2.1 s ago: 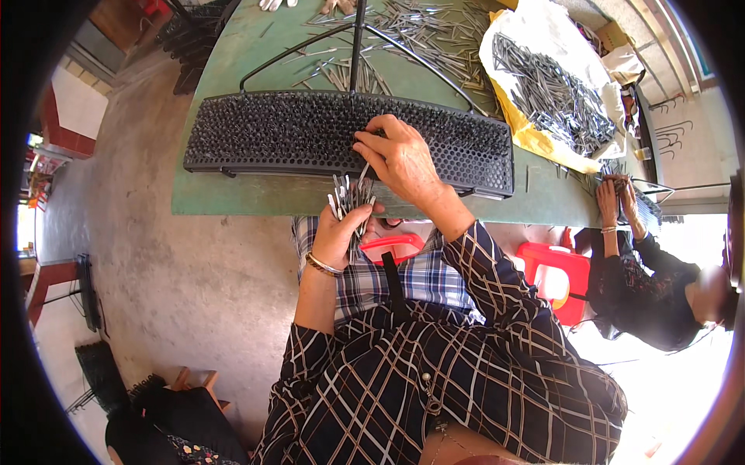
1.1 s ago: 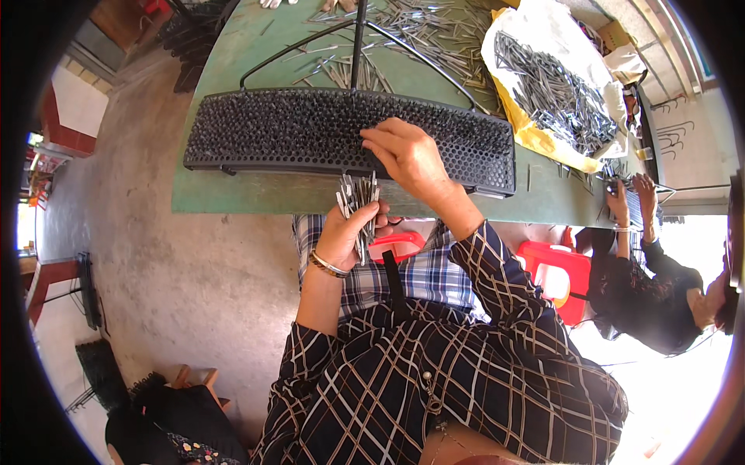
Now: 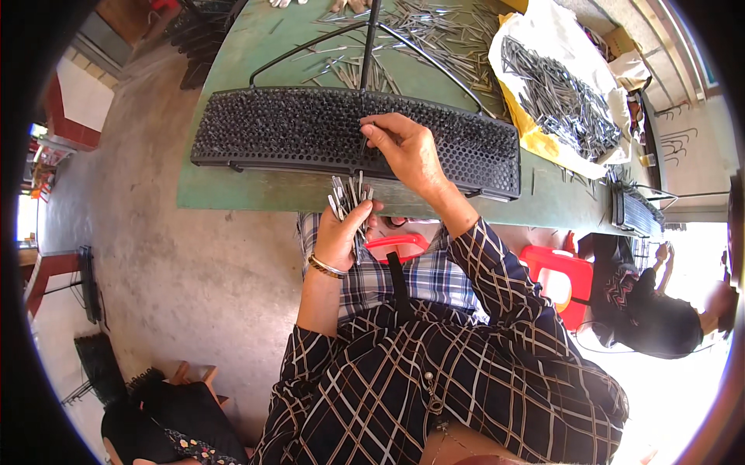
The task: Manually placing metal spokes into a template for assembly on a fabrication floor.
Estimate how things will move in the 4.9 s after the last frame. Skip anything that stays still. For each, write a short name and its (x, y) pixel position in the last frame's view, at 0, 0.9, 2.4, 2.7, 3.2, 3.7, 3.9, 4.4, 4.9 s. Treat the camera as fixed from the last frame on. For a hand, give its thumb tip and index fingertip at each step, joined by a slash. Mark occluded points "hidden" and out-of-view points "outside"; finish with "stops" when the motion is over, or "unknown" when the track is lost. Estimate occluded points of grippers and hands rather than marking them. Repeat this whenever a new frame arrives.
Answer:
bundle of metal spokes: (350, 202) (354, 201) (371, 200) stops
small bunch of metal spokes: hidden hidden (389, 175) (396, 171) (398, 166) (402, 144) (400, 147) hidden hidden
left hand: (367, 203)/(368, 193) (372, 203)/(375, 200) (376, 184)/(387, 187) (380, 188)/(388, 189) (380, 191)/(388, 192) stops
right hand: (369, 131)/(366, 122) (365, 159)/(360, 146) (397, 146)/(399, 145) (401, 147)/(402, 150) (406, 138)/(408, 143) (406, 131)/(410, 126) (403, 136)/(405, 129) stops

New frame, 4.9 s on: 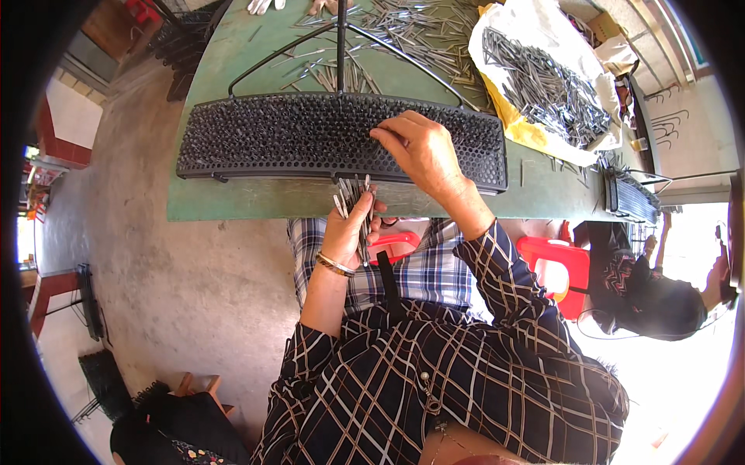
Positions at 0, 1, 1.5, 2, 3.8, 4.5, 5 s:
right hand: (380, 136)/(385, 129) (381, 132)/(391, 129) (370, 143)/(378, 138) (377, 140)/(382, 134) (376, 155)/(385, 153) stops

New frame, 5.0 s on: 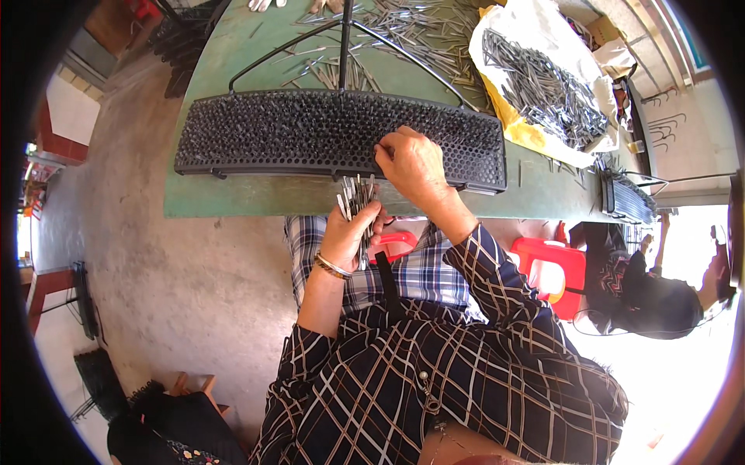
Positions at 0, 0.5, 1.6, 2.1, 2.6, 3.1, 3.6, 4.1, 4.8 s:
bundle of metal spokes: (357, 201) (356, 201) (367, 204) (367, 205) (365, 203) (361, 192) (383, 204) (384, 212) (396, 217)
left hand: (376, 203)/(378, 191) (375, 203)/(377, 191) (385, 209)/(386, 196) (385, 211)/(386, 196) (384, 207)/(384, 194) (390, 191)/(373, 164) (411, 205)/(386, 180) (404, 210)/(401, 201) (418, 220)/(418, 215)
right hand: (379, 150)/(386, 149) (384, 146)/(390, 144) (381, 146)/(385, 141) (392, 137)/(397, 132) (385, 143)/(387, 139) (424, 183)/(384, 174) (422, 188)/(390, 176) (424, 198)/(396, 194) (426, 196)/(419, 197)

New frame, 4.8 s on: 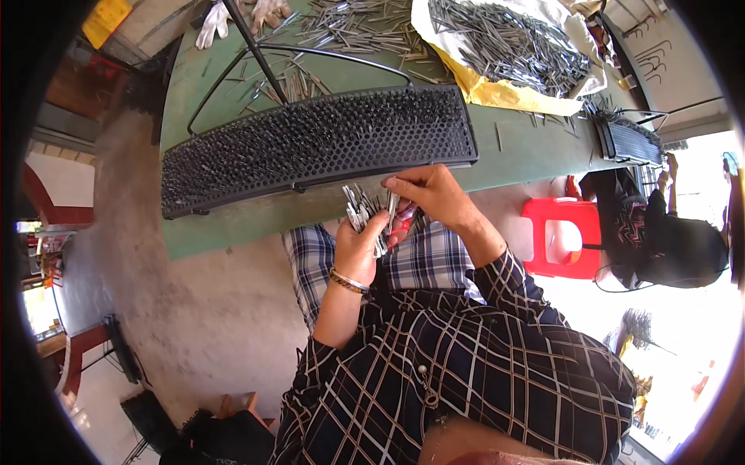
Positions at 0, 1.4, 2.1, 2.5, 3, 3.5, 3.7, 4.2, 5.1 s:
bundle of metal spokes: (365, 213) (412, 267) (369, 239) (369, 235) (362, 228) (373, 213) (368, 211) stops
small bunch of metal spokes: (392, 206) (392, 124) hidden hidden hidden hidden hidden hidden hidden
left hand: (387, 212)/(389, 206) (426, 287)/(423, 284) (384, 240)/(389, 235) (383, 233)/(388, 229) (383, 226)/(386, 220) (390, 213)/(394, 207) (384, 210)/(387, 204) (384, 208)/(384, 201) (388, 201)/(389, 195)
right hand: (391, 185)/(388, 187) (399, 109)/(398, 102) (386, 225)/(383, 222) (390, 221)/(386, 219) (396, 209)/(392, 205) (394, 110)/(393, 96) (388, 114)/(383, 100) (379, 130)/(369, 118) (401, 112)/(396, 103)

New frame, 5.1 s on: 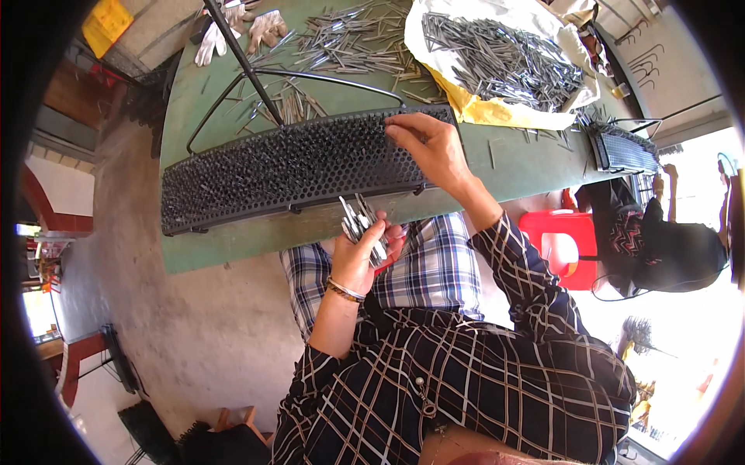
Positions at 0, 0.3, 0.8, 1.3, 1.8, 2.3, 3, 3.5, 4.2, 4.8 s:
bundle of metal spokes: (363, 227) (366, 227) (369, 226) (363, 225) (371, 226) (372, 227) (375, 227) (377, 226) (383, 226) (384, 228)
left hand: (381, 223)/(383, 216) (385, 226)/(387, 219) (385, 228)/(389, 222) (382, 221)/(383, 214) (390, 224)/(393, 217) (391, 227)/(394, 219) (393, 230)/(396, 220) (393, 228)/(401, 218) (403, 226)/(408, 216) (402, 229)/(408, 220)
right hand: (393, 136)/(389, 126) (391, 137)/(387, 126) (385, 148)/(381, 135) (380, 208)/(379, 201) (405, 132)/(406, 123) (403, 133)/(407, 123) (398, 147)/(399, 136) (398, 153)/(399, 143) (425, 121)/(423, 120) (421, 132)/(419, 125)

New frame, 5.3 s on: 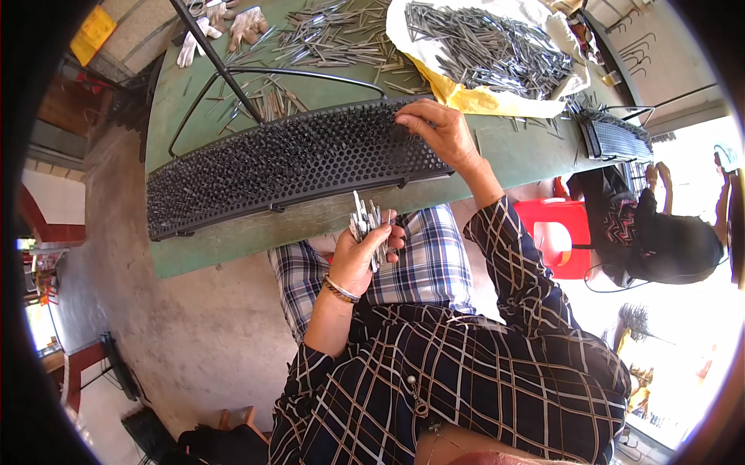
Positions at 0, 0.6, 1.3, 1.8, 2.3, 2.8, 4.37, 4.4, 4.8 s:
small bunch of metal spokes: hidden hidden hidden hidden (408, 170) (413, 136) hidden hidden hidden
right hand: (404, 121)/(401, 115) (406, 125)/(403, 118) (396, 140)/(393, 130) (381, 207)/(380, 203) (414, 151)/(412, 148) (414, 119)/(416, 112) (388, 202)/(388, 199) (388, 205)/(388, 202) (398, 194)/(394, 193)

